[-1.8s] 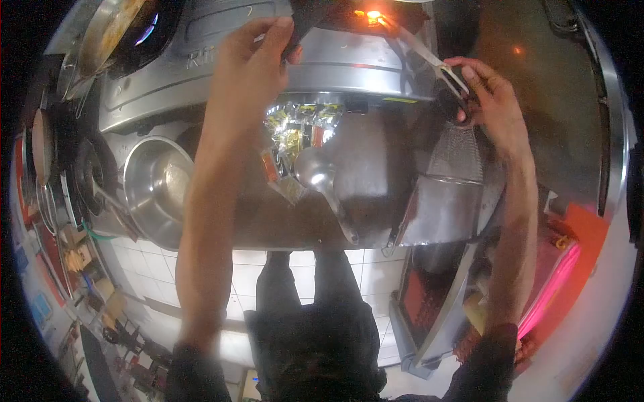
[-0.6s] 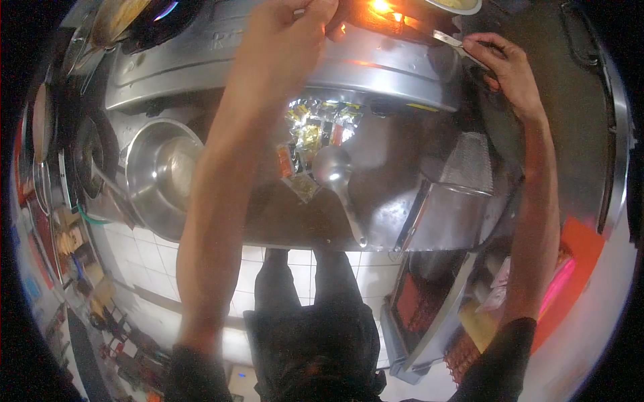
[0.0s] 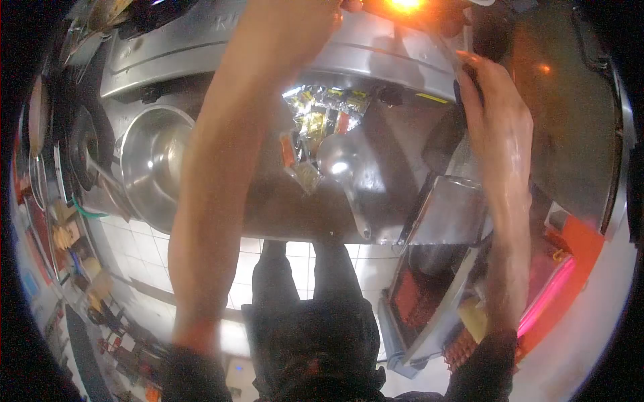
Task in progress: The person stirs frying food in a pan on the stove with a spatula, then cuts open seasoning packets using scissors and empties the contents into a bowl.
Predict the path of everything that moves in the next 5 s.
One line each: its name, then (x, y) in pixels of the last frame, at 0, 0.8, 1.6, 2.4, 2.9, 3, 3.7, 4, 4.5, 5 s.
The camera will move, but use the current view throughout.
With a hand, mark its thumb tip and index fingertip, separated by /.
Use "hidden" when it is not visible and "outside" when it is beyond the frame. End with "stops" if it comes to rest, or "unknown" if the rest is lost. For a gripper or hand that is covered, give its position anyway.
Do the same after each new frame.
black-handled kitchen scissors: (458, 65) (469, 56) (484, 269) (459, 78) (473, 87) (472, 81) (474, 123) (489, 138) (449, 186) (380, 285)
left hand: outside/(357, 2) outside outside outside (290, 20)/(254, 27) (262, 1)/(230, 22) (259, 115)/(242, 95) (283, 171)/(269, 161) (347, 216)/(345, 192) (354, 306)/(347, 296)
right hand: (470, 79)/(471, 62) (483, 68)/(482, 50) (500, 305)/(511, 298) (475, 97)/(480, 79) (484, 94)/(490, 80) (482, 92)/(487, 74) (492, 133)/(498, 121) (508, 153)/(514, 141) (462, 213)/(464, 199) (387, 316)/(380, 297)

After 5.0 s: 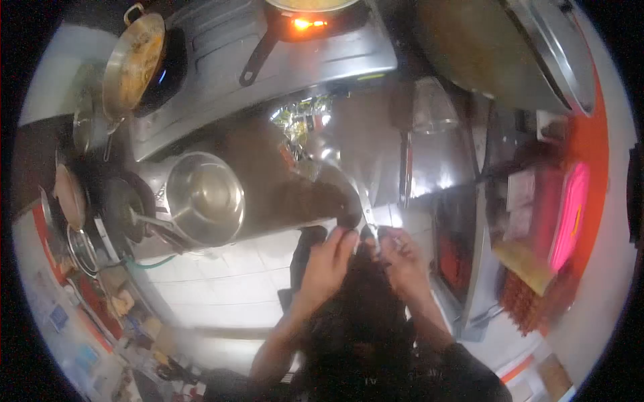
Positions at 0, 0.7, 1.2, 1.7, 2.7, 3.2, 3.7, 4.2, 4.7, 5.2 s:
black-handled kitchen scissors: (369, 219) (408, 233) (403, 223) (396, 221) (389, 216) (294, 257) (238, 258) (241, 290) (250, 294) (252, 299)
left hand: (352, 237)/(349, 236) (306, 297)/(301, 286) (257, 306)/(258, 302) (242, 292)/(240, 286) (255, 295)/(256, 294) (270, 268)/(282, 253) (250, 262)/(270, 253) (258, 292)/(273, 281) (263, 296)/(278, 285) (263, 301)/(277, 291)
right hand: (383, 241)/(376, 231) (411, 248)/(404, 250) (399, 247)/(405, 241) (396, 243)/(399, 236) (390, 226)/(390, 223) (326, 269)/(314, 274) (347, 162)/(353, 145) (336, 99)/(346, 85) (335, 98)/(344, 85) (334, 90)/(345, 86)

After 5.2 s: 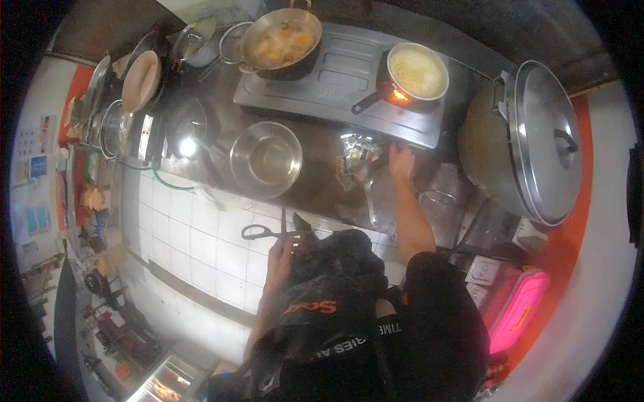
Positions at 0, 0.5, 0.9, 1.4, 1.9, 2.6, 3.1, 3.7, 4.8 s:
black-handled kitchen scissors: (280, 234) (322, 207) (357, 210) (353, 210) (355, 202) (378, 153) (389, 126) (399, 107) (397, 114)
left hand: (290, 237)/(297, 239) (324, 216)/(331, 211) (357, 215)/(363, 199) (355, 220)/(352, 199) (350, 208)/(352, 194) (368, 207)/(365, 204) (305, 219)/(296, 209) (281, 274)/(274, 270) (284, 276)/(278, 272)
right hand: (393, 143)/(399, 144) (345, 212)/(345, 206) (358, 220)/(354, 213) (367, 221)/(374, 204) (371, 213)/(362, 202) (368, 219)/(370, 200) (375, 137)/(392, 127) (397, 117)/(413, 111) (384, 121)/(404, 115)

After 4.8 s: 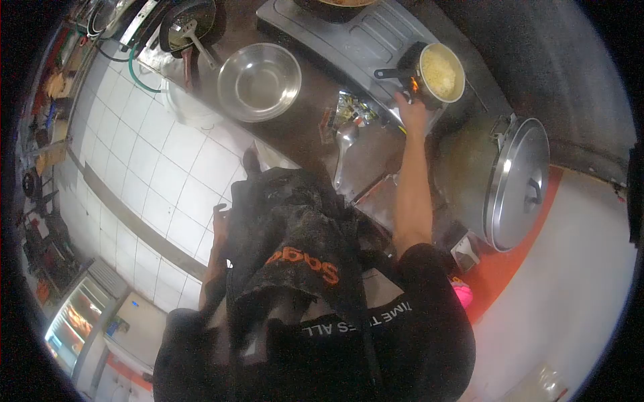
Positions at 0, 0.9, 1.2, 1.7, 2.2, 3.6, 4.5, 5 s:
black-handled kitchen scissors: (409, 95) (405, 92) (410, 92) (401, 111) (417, 114) (409, 96) (380, 170) (370, 175)
left hand: (230, 210)/(224, 204) (239, 227)/(234, 224) (266, 256)/(262, 253) (264, 249)/(261, 248) (264, 248)/(261, 247) (260, 250)/(258, 249) (252, 239)/(248, 237) (244, 233)/(239, 229)
right hand: (396, 95)/(412, 99) (388, 95)/(409, 93) (393, 95)/(413, 102) (382, 115)/(395, 112) (402, 118)/(422, 112) (394, 101)/(415, 97) (396, 181)/(377, 171) (359, 184)/(375, 172)

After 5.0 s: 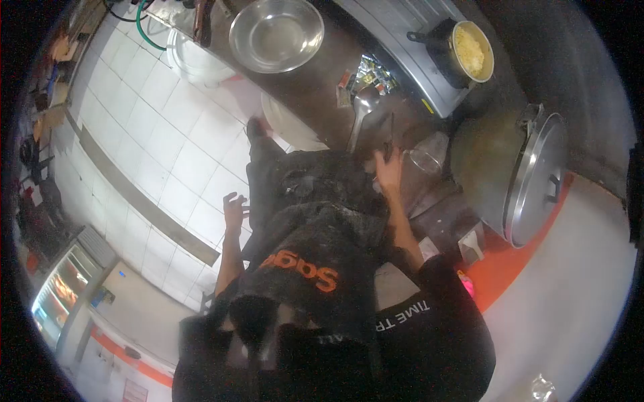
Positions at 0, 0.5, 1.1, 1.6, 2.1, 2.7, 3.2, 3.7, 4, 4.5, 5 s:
left hand: (241, 197)/(235, 194) (244, 208)/(237, 204) (238, 219)/(233, 216) (244, 223)/(240, 222) (247, 221)/(243, 218) (244, 215)/(243, 212) (234, 214)/(230, 211) (224, 178)/(221, 173) (218, 173)/(215, 170) (171, 167)/(172, 167) (145, 124)/(147, 126)
right hand: (377, 152)/(395, 143) (367, 154)/(392, 137) (412, 89)/(410, 86) (411, 87)/(406, 87) (414, 93)/(403, 95) (380, 131)/(394, 133) (372, 148)/(387, 150) (376, 147)/(381, 148) (354, 102)/(365, 92) (213, 4)/outside outside

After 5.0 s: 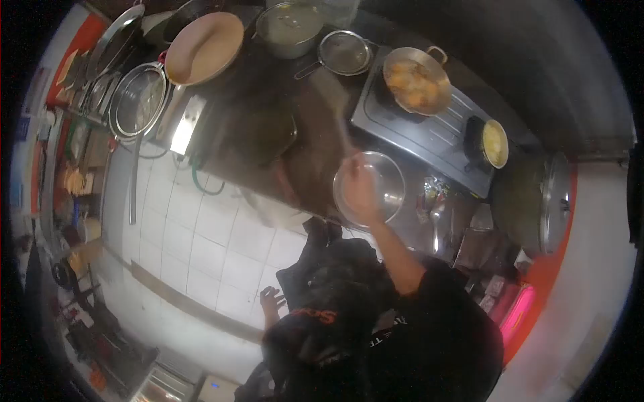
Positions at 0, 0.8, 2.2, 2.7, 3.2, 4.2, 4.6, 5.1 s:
slotted metal spatula: (338, 116) (462, 92) (454, 94) (450, 96) (446, 102) (445, 89) (443, 91) (440, 94)
left hand: (272, 288)/(269, 286) (280, 266)/(278, 264) (277, 262)/(275, 261) stops
right hand: (347, 162)/(355, 149) (475, 110)/(474, 107) (467, 116)/(466, 114) (465, 116)/(464, 110) (453, 117)/(452, 110) (452, 107)/(451, 102) (449, 111)/(449, 105) (446, 112)/(446, 106)

